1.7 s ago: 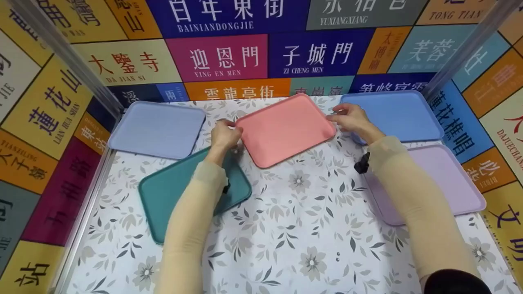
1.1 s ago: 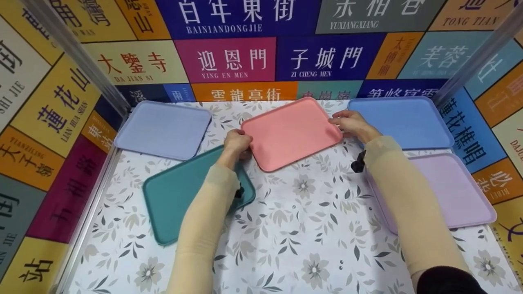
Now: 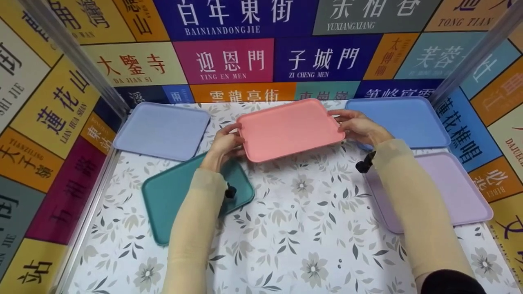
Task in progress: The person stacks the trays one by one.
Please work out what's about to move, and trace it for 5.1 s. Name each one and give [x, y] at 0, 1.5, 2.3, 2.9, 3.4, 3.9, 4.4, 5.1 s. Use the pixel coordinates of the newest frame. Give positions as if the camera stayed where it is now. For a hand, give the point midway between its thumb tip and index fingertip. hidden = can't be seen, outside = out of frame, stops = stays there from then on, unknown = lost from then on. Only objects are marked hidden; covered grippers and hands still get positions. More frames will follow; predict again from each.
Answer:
pink tray: [290, 130] [292, 117] [295, 119] [293, 130] [294, 136] [294, 133] [294, 132] [293, 136]
left hand: [249, 129] [252, 124] [253, 125] [259, 119] [267, 127] [267, 128] stops
right hand: [336, 118] [326, 125] [323, 128] [336, 125] [336, 124] [332, 122] [329, 123] [327, 128]

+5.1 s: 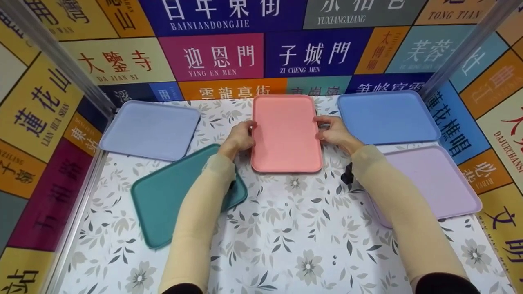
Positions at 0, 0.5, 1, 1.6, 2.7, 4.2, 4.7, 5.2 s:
dark green tray: [181, 194] [181, 194] [181, 194] [181, 194] [181, 194] [197, 193] [197, 192] [195, 182]
left hand: [260, 128] [261, 131] [261, 133] [255, 131] [192, 160] [145, 198] [143, 197] [144, 184]
right hand: [319, 124] [320, 125] [320, 126] [310, 122] [260, 146] [232, 162] [238, 162] [239, 153]

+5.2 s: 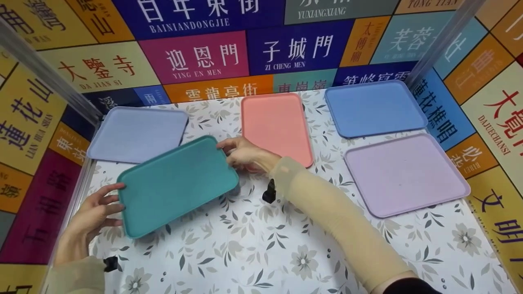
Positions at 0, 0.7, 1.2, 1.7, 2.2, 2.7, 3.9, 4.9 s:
dark green tray: [177, 185] [173, 170] [167, 145] [170, 130] [173, 131] [178, 128] [187, 133] [212, 130]
left hand: [134, 190] [127, 175] [126, 160] [138, 157] [146, 158] [142, 151] [158, 126] [183, 121]
right hand: [228, 153] [227, 136] [229, 118] [217, 120] [211, 130] [217, 125] [228, 117] [253, 114]

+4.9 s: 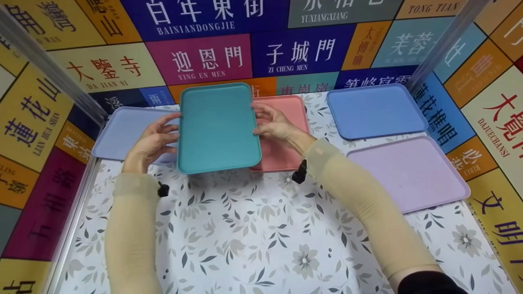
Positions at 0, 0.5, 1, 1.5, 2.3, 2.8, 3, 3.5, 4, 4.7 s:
dark green tray: [218, 127] [238, 125] [255, 125] [271, 128] [279, 132] stops
left hand: [187, 121] [206, 120] [224, 120] [241, 123] [253, 127] [253, 127] [253, 126] [253, 129] [254, 130] [267, 131]
right hand: [257, 114] [275, 114] [291, 116] [306, 118] [313, 122] [313, 124] [313, 125] [312, 126] [313, 132] [329, 138]

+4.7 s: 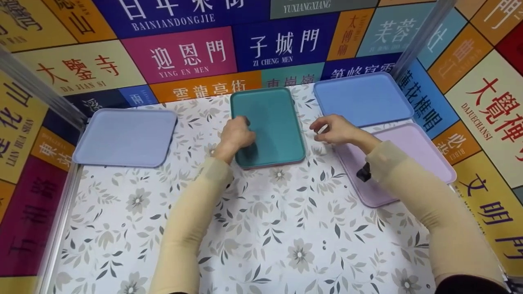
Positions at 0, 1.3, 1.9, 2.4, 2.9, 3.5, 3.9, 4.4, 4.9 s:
lilac tray: [409, 151] [409, 151] [409, 151] [387, 157] [386, 154] [379, 146] [370, 138] [358, 125] [339, 107]
left hand: [255, 126] [332, 150] [348, 164] [352, 163] [348, 158] [339, 148] [330, 139] [319, 128] [311, 117]
right hand: [318, 130] [391, 127] [421, 133] [430, 139] [433, 141] [424, 135] [417, 126] [415, 109] [403, 109]

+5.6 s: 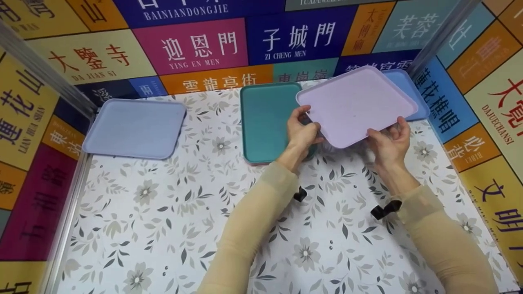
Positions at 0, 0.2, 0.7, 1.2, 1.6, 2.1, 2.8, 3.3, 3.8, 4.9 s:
lilac tray: [356, 107] [356, 107] [356, 103] [348, 105] [330, 112] [322, 114] [311, 109] [291, 111] [277, 119] [275, 121]
left hand: [319, 114] [318, 116] [316, 116] [302, 102] [296, 98] [292, 103] [280, 105] [262, 113] [249, 121] [247, 125]
right hand: [388, 120] [385, 120] [384, 116] [385, 112] [374, 113] [367, 110] [351, 105] [328, 103] [313, 111] [309, 113]

